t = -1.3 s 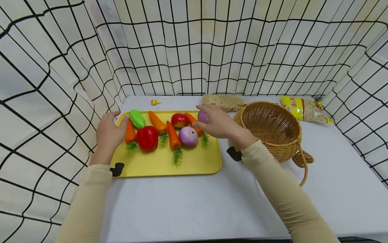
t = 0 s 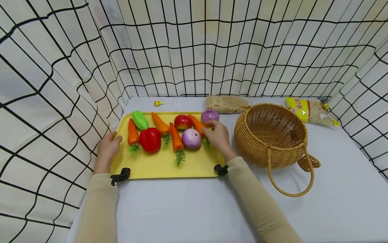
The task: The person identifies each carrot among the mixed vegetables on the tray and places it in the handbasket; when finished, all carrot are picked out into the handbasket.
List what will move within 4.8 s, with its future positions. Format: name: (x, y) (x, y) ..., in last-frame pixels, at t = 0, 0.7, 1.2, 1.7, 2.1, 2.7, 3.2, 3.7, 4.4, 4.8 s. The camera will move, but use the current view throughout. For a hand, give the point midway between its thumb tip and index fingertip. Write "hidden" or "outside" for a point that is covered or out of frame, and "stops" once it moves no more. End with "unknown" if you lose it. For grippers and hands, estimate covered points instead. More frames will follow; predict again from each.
orange carrot with green leaves: (198, 125) (199, 124) (199, 125) (198, 125) (197, 124) (201, 124) (205, 120) (210, 117) (250, 108) (273, 107)
left hand: (111, 132) (108, 139) (107, 142) (107, 143) (108, 143) (108, 143) (109, 142) (114, 139) stops
right hand: (196, 126) (197, 130) (197, 130) (197, 130) (195, 131) (199, 128) (201, 121) (208, 119) (252, 110) (275, 108)

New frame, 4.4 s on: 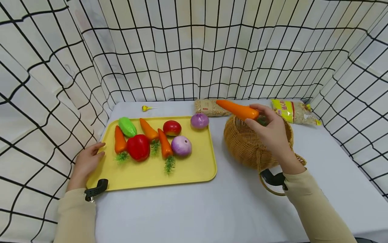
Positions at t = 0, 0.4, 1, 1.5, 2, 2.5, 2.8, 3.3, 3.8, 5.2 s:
orange carrot with green leaves: (239, 110) (258, 109) (262, 121) (257, 123) (253, 126) (260, 141) stops
right hand: (241, 112) (262, 109) (265, 118) (254, 121) (251, 123) (253, 122) (254, 117) (211, 119) (170, 130) (156, 149)

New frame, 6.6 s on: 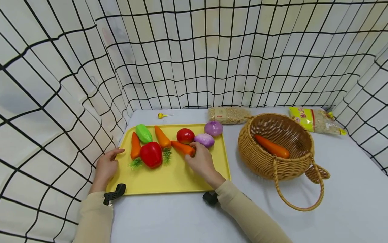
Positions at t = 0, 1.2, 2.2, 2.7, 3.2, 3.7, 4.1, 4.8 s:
orange carrot with green leaves: (184, 148) (197, 127) (227, 115) (259, 112) (281, 120) (278, 128) (273, 136) (271, 145)
right hand: (182, 149) (199, 127) (233, 116) (265, 112) (288, 119) (282, 126) (273, 133) (266, 140)

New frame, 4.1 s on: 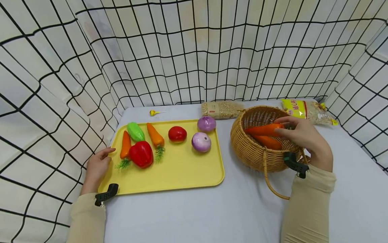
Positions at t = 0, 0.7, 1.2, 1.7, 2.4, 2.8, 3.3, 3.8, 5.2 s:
orange carrot with green leaves: (266, 130) (263, 139) (266, 145) stops
right hand: (265, 126) (259, 134) (266, 127) (262, 116) (202, 126) (182, 138) (167, 138) (153, 137) (151, 138)

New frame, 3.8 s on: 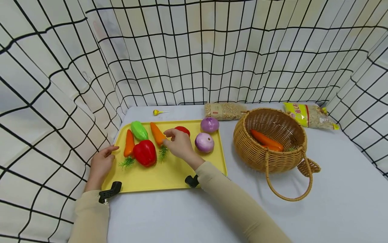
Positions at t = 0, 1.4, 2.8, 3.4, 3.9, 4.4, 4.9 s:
light orange carrot with green leaves: (158, 134) (157, 134) (180, 123) (214, 110) (232, 109) (259, 110) (275, 116)
right hand: (157, 136) (155, 138) (183, 124) (218, 111) (238, 107) (265, 106) (279, 110)

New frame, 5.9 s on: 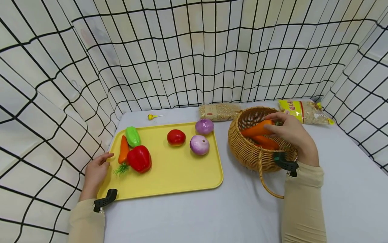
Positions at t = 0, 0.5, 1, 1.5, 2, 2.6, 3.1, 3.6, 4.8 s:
light orange carrot with green leaves: (258, 130) (257, 132) (258, 136) (262, 141) hidden hidden hidden hidden hidden
right hand: (256, 123) (253, 126) (250, 131) (251, 130) (251, 124) (220, 129) (194, 133) (168, 150) (104, 162)

